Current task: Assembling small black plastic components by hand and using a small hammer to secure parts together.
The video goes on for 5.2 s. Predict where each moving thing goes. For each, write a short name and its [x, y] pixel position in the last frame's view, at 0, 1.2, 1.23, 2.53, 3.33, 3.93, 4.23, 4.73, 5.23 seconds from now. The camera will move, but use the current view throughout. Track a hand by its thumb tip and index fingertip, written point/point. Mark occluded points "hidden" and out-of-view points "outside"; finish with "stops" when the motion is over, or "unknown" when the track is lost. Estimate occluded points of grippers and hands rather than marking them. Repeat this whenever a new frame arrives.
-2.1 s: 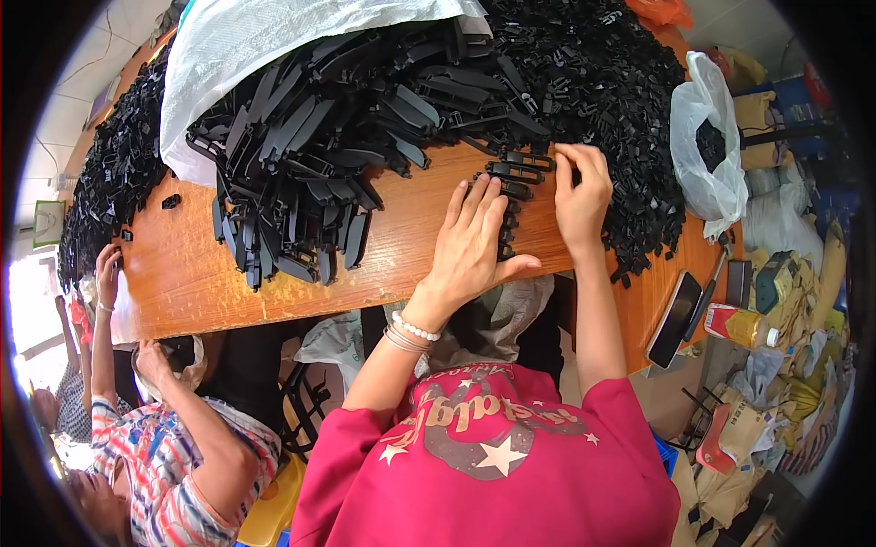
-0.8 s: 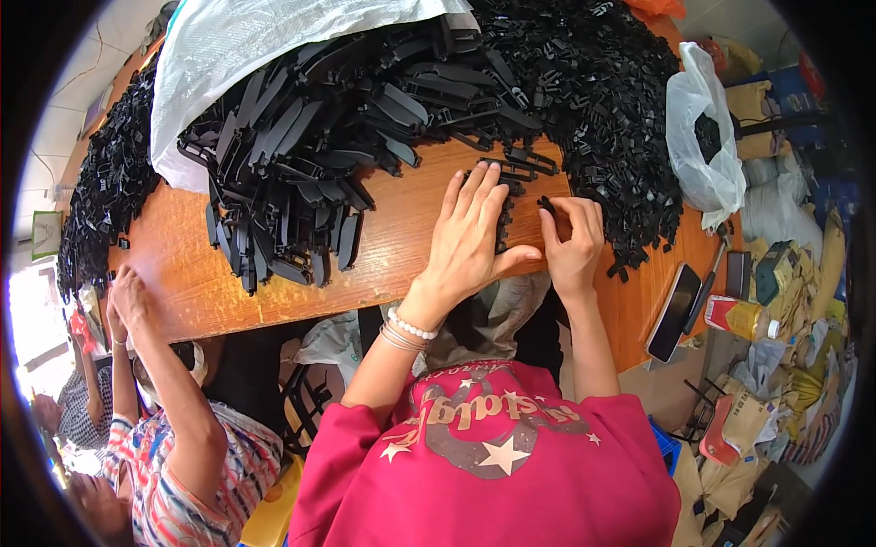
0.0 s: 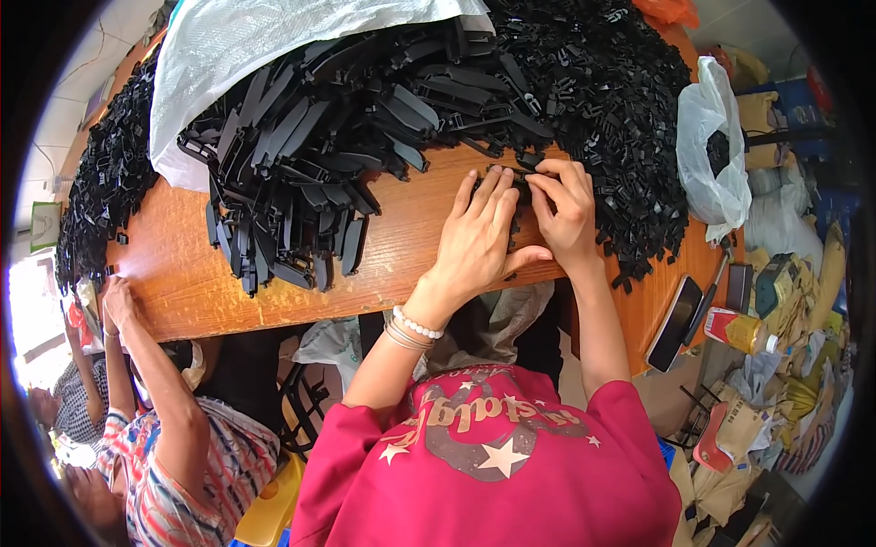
row of black plastic buckle parts: [519, 202] [519, 202] [519, 202] [519, 202] [519, 202] [519, 202] [519, 202] [490, 217] [492, 220]
long black plastic pressing piece: hidden hidden hidden hidden [579, 138] [542, 292] [521, 272] hidden hidden
small black plastic clip: [526, 178] [548, 164] [546, 164] hidden hidden hidden hidden hidden hidden
left hand: [546, 255]/[511, 187] [560, 237]/[538, 177] [560, 236]/[538, 177] [531, 240]/[508, 181] [486, 249]/[476, 224] [517, 311]/[505, 283] [478, 289]/[479, 271] [480, 291]/[482, 276] [479, 296]/[484, 276]
right hand: [534, 184]/[534, 177] [563, 169]/[562, 161] [560, 170]/[560, 162] [678, 257]/[678, 247] [588, 155]/[596, 142] [596, 249]/[553, 266] [616, 245]/[559, 280] [588, 261]/[537, 289] [596, 254]/[543, 282]

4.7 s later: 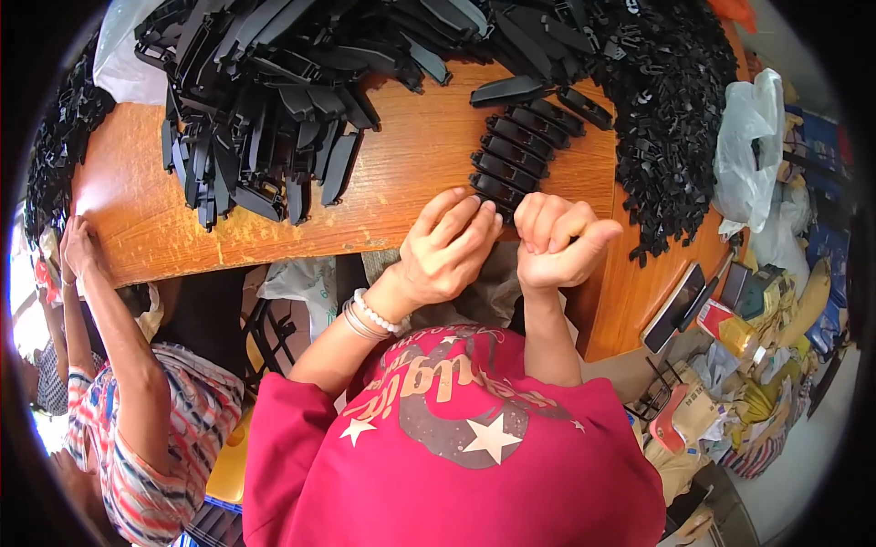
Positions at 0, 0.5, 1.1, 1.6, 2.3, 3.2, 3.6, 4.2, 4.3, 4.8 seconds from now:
row of black plastic buckle parts: [516, 153] [521, 158] [522, 155] [525, 151] [521, 150] [527, 149] [521, 151] [535, 143] [534, 146] [526, 151]
long black plastic pressing piece: hidden hidden hidden [537, 182] [545, 164] [552, 146] [558, 142] [566, 135] [563, 135] [595, 133]
left hand: [487, 237]/[494, 220] [485, 244]/[496, 221] [485, 245]/[493, 219] [506, 246]/[504, 198] [519, 251]/[514, 181] [523, 243]/[520, 161] [524, 242]/[521, 162] [548, 247]/[536, 153] [550, 249]/[537, 154] [554, 257]/[553, 147]
right hand: [630, 233]/[561, 249] [638, 227]/[569, 243] [642, 187]/[576, 215] [653, 173]/[588, 201] [659, 155]/[597, 179] [663, 139]/[601, 163] [646, 121]/[582, 151] [674, 135]/[615, 155] [670, 135]/[611, 156] [699, 143]/[641, 158]

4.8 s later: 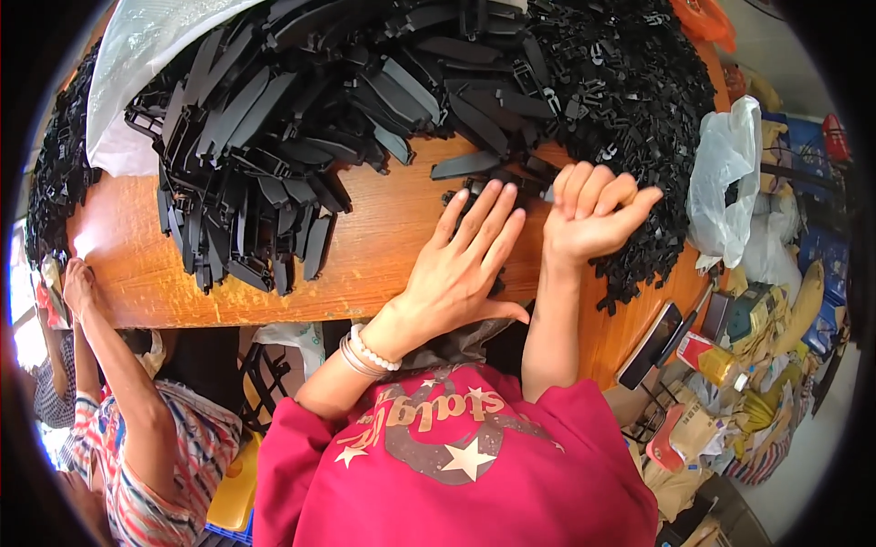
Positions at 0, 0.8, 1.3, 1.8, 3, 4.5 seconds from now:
row of black plastic buckle parts: [493, 212] [487, 210] [479, 208] [479, 203] [465, 243] hidden
long black plastic pressing piece: [553, 196] [580, 190] [566, 181] hidden hidden hidden
left hand: [520, 313]/[515, 211] [537, 312]/[525, 194] [555, 295]/[540, 188] [556, 282]/[545, 185] [472, 320]/[468, 233] [419, 326]/[412, 303]
right hand: [660, 194]/[599, 216] [678, 193]/[620, 211] [662, 171]/[611, 195] [657, 159]/[606, 186] [522, 212]/[508, 188] [421, 252]/[415, 237]

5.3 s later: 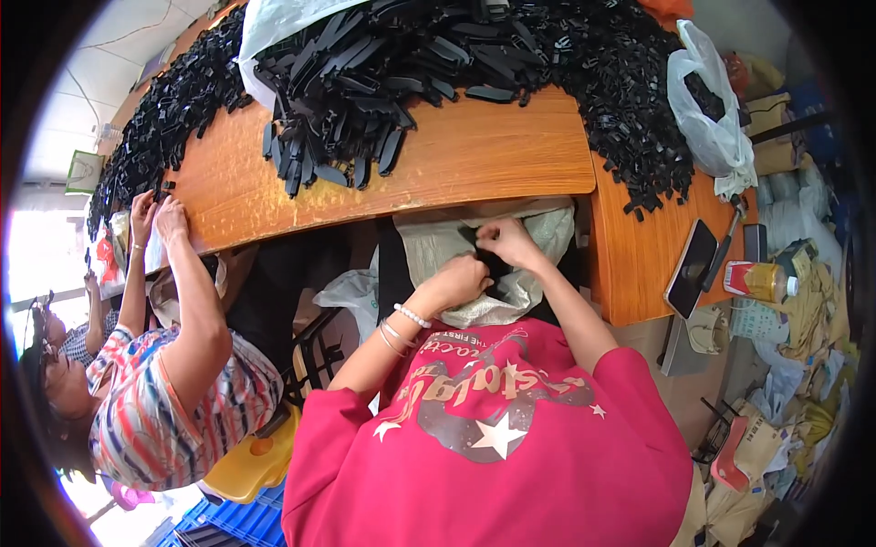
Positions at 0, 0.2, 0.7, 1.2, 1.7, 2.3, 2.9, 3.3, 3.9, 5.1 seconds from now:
long black plastic buckle shell: hidden [528, 251] [557, 231] [546, 249] [529, 211] [536, 192] [522, 198] [515, 194] [503, 193] [510, 135]
small black plastic clip: hidden hidden hidden hidden hidden [642, 219] [539, 200] [527, 205] hidden hidden
left hand: [487, 286]/[481, 285] [484, 276]/[469, 272] [467, 195]/[478, 198] [442, 189]/[456, 186] [532, 244]/[524, 220] [516, 196]/[550, 192] [515, 206]/[537, 191] [516, 212]/[521, 186] [503, 185]/[507, 231] [464, 134]/[459, 119]
right hand: [476, 234]/[481, 231] [516, 212]/[510, 228] [572, 210]/[568, 217] [556, 221]/[547, 212] [549, 190]/[530, 173] [646, 225]/[650, 222] [545, 211]/[549, 198] [528, 226]/[530, 205] [527, 209]/[522, 187] [588, 124]/[596, 109]

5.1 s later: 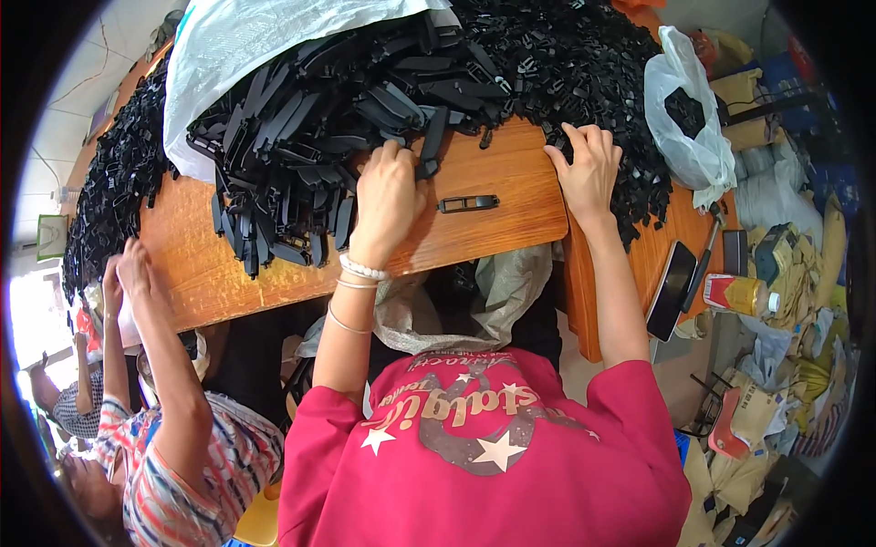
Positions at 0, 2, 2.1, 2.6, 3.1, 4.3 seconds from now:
long black plastic buckle shell: hidden [440, 224] [439, 228] [461, 268] [469, 285] [467, 200]
small black plastic clip: hidden [556, 138] [557, 142] [508, 243] [481, 260] hidden
left hand: [419, 181]/[412, 165] [453, 228]/[438, 206] [455, 233]/[440, 210] [446, 241]/[487, 243] [454, 256]/[478, 230] [423, 181]/[420, 157]
right hand: [554, 147]/[563, 130] [537, 135]/[544, 129] [533, 142]/[538, 136] [510, 249]/[511, 236] [486, 270]/[487, 257] [503, 192]/[506, 182]

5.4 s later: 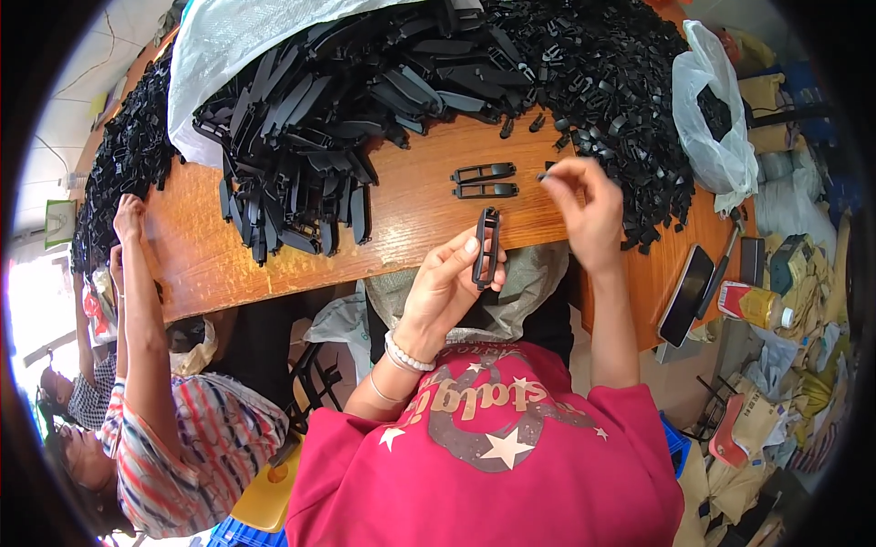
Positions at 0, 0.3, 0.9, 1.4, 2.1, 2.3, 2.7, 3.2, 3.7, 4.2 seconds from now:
long black plastic buckle shell: [486, 248] [491, 258] [488, 255] [485, 207] [485, 191] stops
long black plastic buckle shell: hidden hidden hidden hidden [499, 106] [506, 194] [492, 235] [490, 252] [475, 268] [491, 220]
small black plastic clip: [543, 176] [502, 229] hidden hidden hidden hidden hidden hidden hidden hidden
small black plastic clip: hidden [552, 167] [552, 167] [552, 167] [553, 166] [555, 173] [522, 201] [494, 230] hidden hidden
left hand: [468, 240]/[497, 226] [486, 254]/[502, 231] [487, 254]/[503, 256] [459, 136]/[467, 116] [507, 121]/[489, 100] [500, 195]/[510, 161] [499, 245]/[512, 209] [490, 254]/[502, 225] [471, 254]/[488, 259] [467, 137]/[468, 131]
right hand: [545, 179]/[552, 172] [510, 235]/[516, 226] [509, 255]/[504, 234] [509, 219]/[510, 198] [559, 172]/[560, 164] [553, 172]/[554, 162] [534, 200]/[537, 190] [509, 241]/[510, 223] [497, 262]/[490, 235] [510, 229]/[514, 212]

